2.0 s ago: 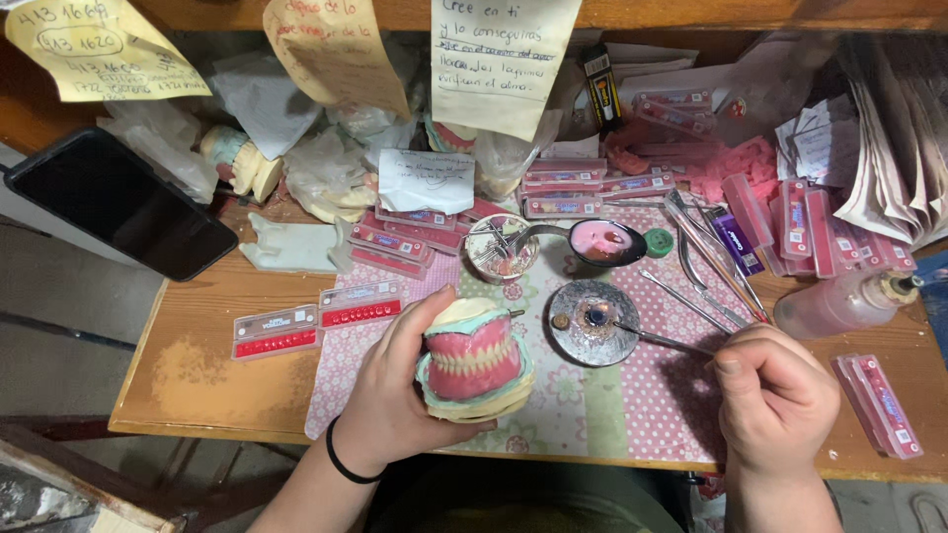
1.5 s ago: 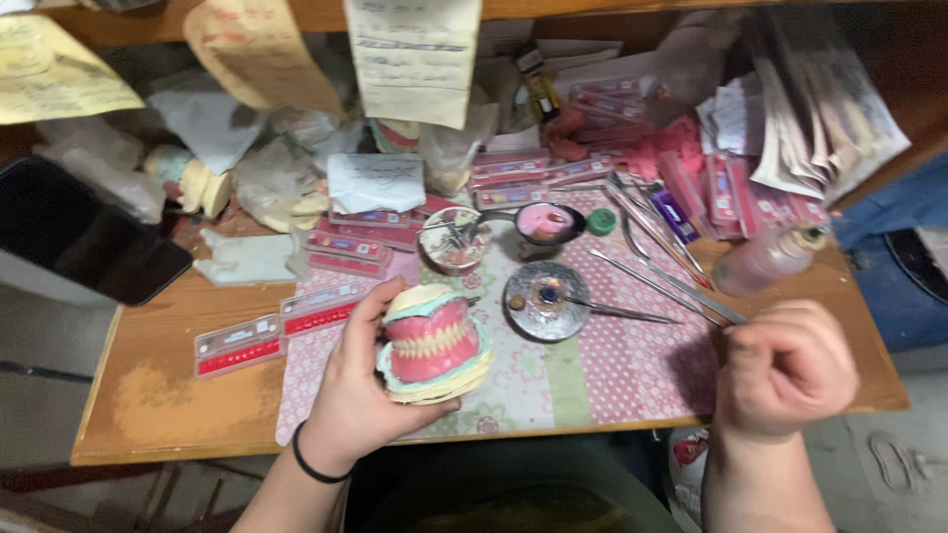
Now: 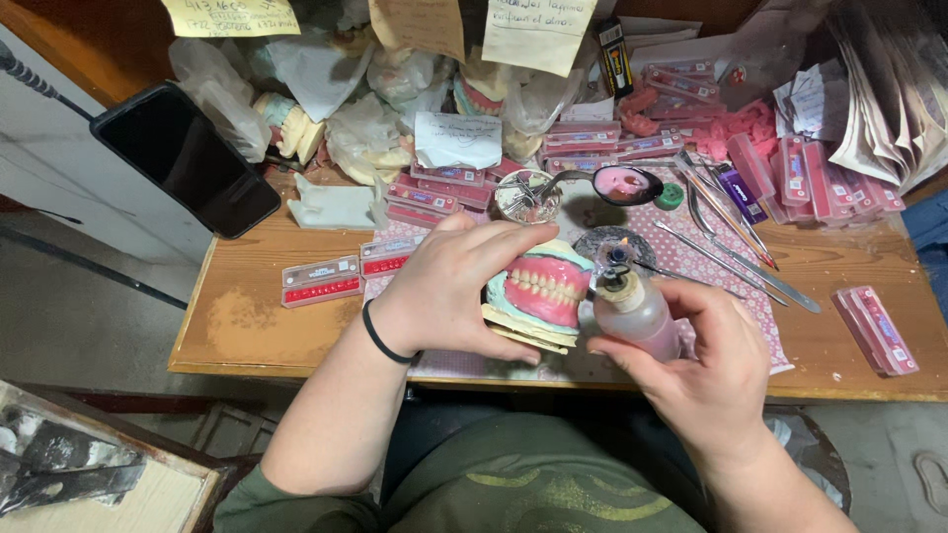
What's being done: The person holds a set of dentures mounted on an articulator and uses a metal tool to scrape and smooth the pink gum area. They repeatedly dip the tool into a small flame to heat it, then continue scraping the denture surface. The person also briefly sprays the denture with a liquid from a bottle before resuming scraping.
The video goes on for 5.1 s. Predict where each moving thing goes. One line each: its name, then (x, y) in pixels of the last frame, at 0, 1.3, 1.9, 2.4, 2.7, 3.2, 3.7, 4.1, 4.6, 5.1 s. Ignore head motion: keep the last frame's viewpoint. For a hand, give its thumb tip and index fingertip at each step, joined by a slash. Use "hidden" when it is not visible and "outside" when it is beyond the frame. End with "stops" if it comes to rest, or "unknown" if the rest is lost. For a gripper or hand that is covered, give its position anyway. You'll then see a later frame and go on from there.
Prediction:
denture set on plaster casts: (541, 295) (535, 276) (524, 265) (520, 263) (516, 272) (502, 284) (495, 268) (496, 266) (505, 267) (524, 283)
plastic squeeze bottle with nozzle: (634, 315) (642, 308) (632, 330) (610, 330) (612, 339) (603, 328) (571, 337) (577, 322) (656, 302) (850, 238)
left hand: (535, 367)/(551, 232) (518, 347)/(529, 211) (530, 325)/(509, 204) (534, 321)/(502, 205) (535, 335)/(491, 212) (522, 337)/(469, 227) (521, 308)/(469, 217) (521, 306)/(470, 224) (530, 325)/(480, 218) (543, 331)/(491, 229)
right hand: (593, 345)/(649, 292) (606, 331)/(662, 287) (595, 356)/(655, 303) (573, 355)/(636, 309) (576, 365)/(640, 313) (567, 352)/(623, 305) (531, 362)/(594, 320) (535, 349)/(607, 299) (612, 322)/(685, 278) (832, 258)/(884, 223)

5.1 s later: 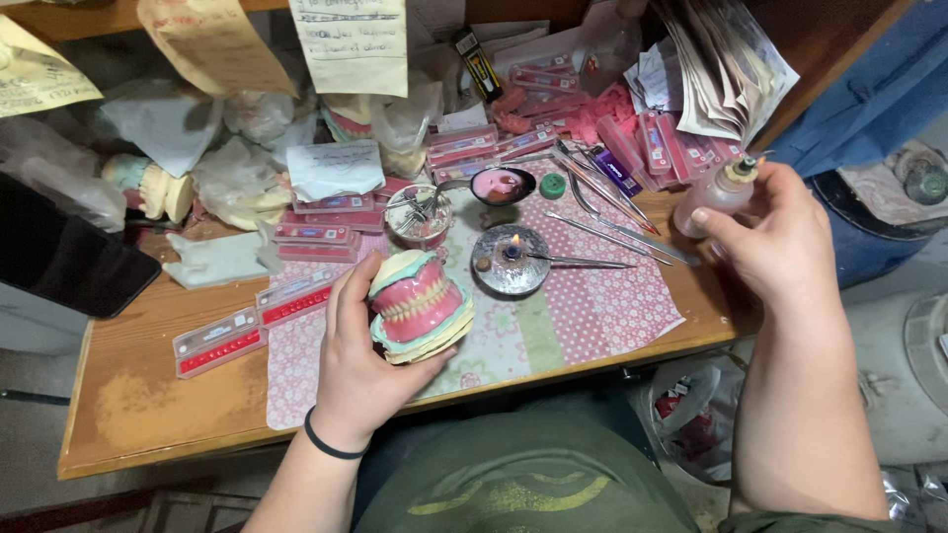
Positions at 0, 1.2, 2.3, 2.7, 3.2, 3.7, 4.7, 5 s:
denture set on plaster casts: (418, 306) (415, 300) (400, 303) stops
double-ended silver wax carver: (607, 237) (607, 237) (553, 289) (549, 292) (550, 279) (548, 296) (553, 271) (545, 298)
left hand: (449, 349)/(371, 260) (439, 345)/(372, 258) (436, 365)/(365, 272) stops
right hand: (702, 219)/(738, 179) (646, 256)/(638, 227) (460, 287)/(481, 282) (456, 289)/(476, 283) (461, 289)/(481, 282) (457, 292)/(473, 291) (465, 284)/(485, 277) (453, 299)/(474, 294)

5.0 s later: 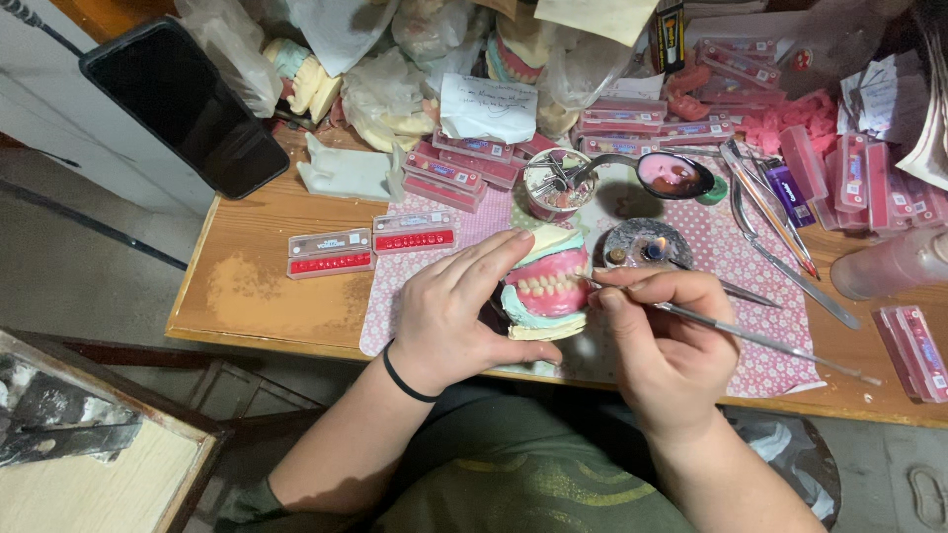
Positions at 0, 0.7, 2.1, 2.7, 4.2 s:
double-ended silver wax carver: (729, 329) (721, 335) (732, 320) (737, 321) (700, 352)
right hand: (612, 295)/(642, 298) (605, 298)/(631, 302) (613, 289)/(639, 293) (622, 295)/(653, 300) (608, 304)/(620, 310)

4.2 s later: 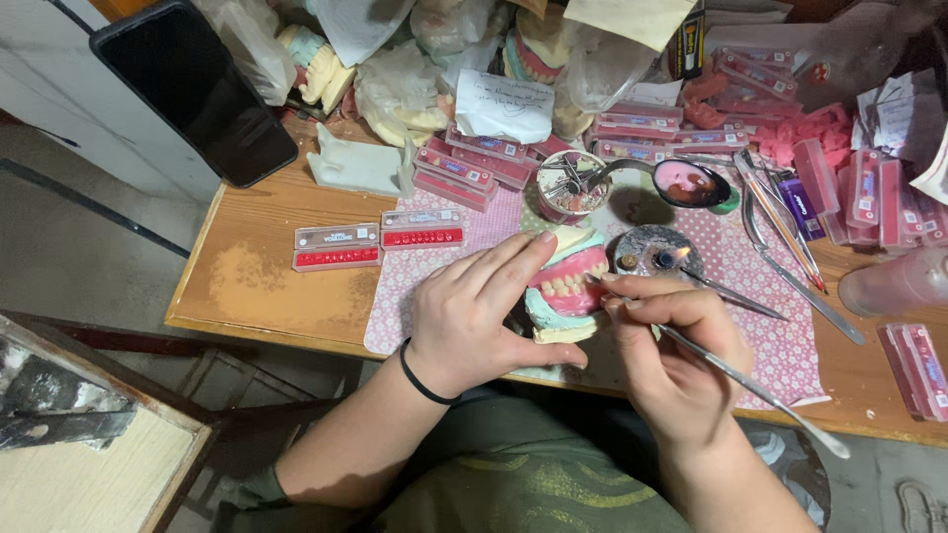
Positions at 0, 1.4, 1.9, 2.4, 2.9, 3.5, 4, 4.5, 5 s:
double-ended silver wax carver: (717, 363) (741, 339) (707, 376) (711, 372) (711, 372) (703, 380) (722, 363) (724, 356) (713, 368)
right hand: (624, 310)/(637, 317) (624, 302)/(647, 307) (603, 310)/(626, 318) (605, 310)/(625, 317) (605, 312)/(625, 317) (606, 312)/(618, 322) (617, 310)/(636, 318) (614, 304)/(636, 313) (615, 318)/(639, 326)

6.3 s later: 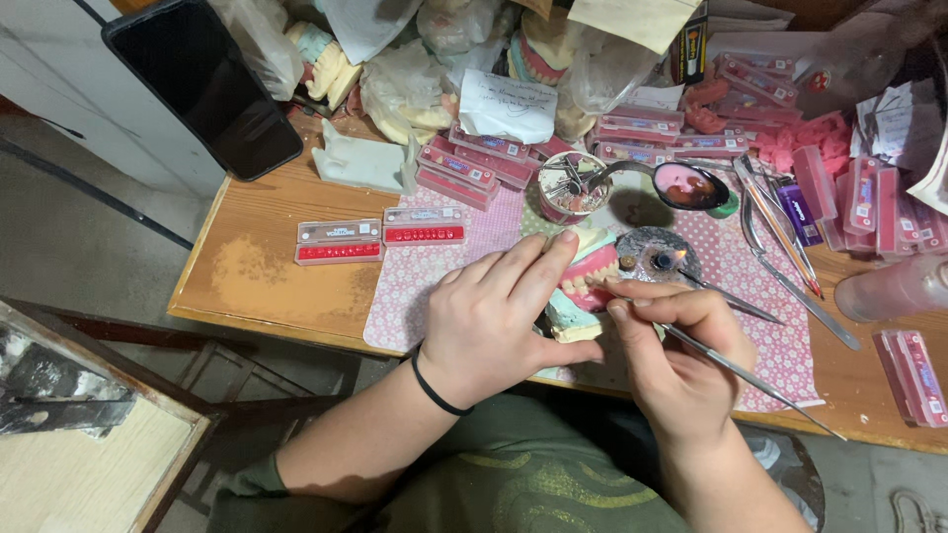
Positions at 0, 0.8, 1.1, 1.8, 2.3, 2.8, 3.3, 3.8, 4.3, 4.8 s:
double-ended silver wax carver: (724, 363) (724, 361) (738, 351) (707, 380) (714, 369) (706, 379) (712, 373) (731, 356) (702, 379) (688, 385)
right hand: (617, 309)/(642, 318) (629, 304)/(643, 315) (630, 307)/(650, 314) (607, 312)/(627, 324) (610, 310)/(633, 318) (610, 316)/(621, 324) (615, 309)/(628, 323) (620, 306)/(642, 315) (600, 313)/(619, 324) (592, 315)/(610, 326)

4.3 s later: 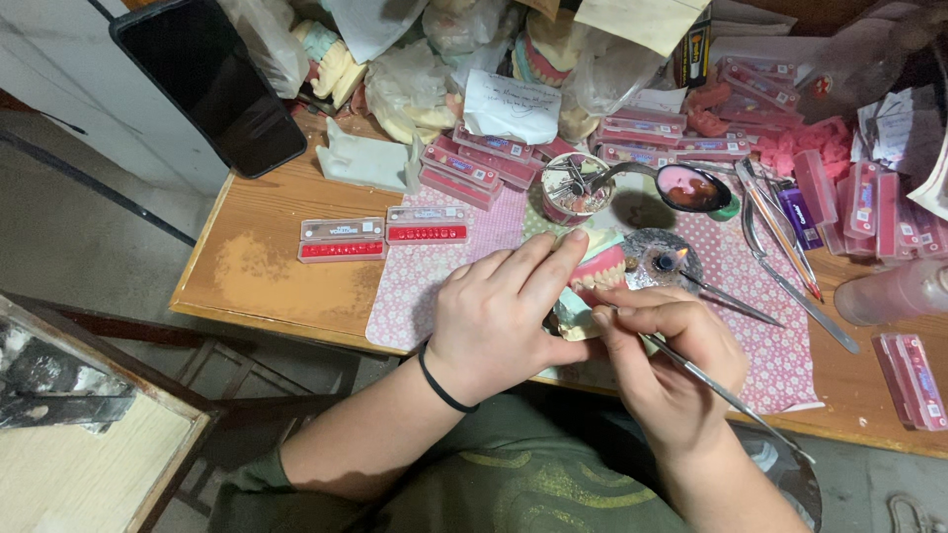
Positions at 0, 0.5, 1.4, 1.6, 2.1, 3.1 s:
double-ended silver wax carver: (704, 379) (690, 385) (700, 379) (705, 371) (736, 336) (845, 300)
right hand: (603, 313)/(622, 323) (596, 314)/(613, 326) (606, 312)/(616, 325) (606, 310)/(620, 323) (626, 308)/(645, 313) (743, 271)/(790, 276)

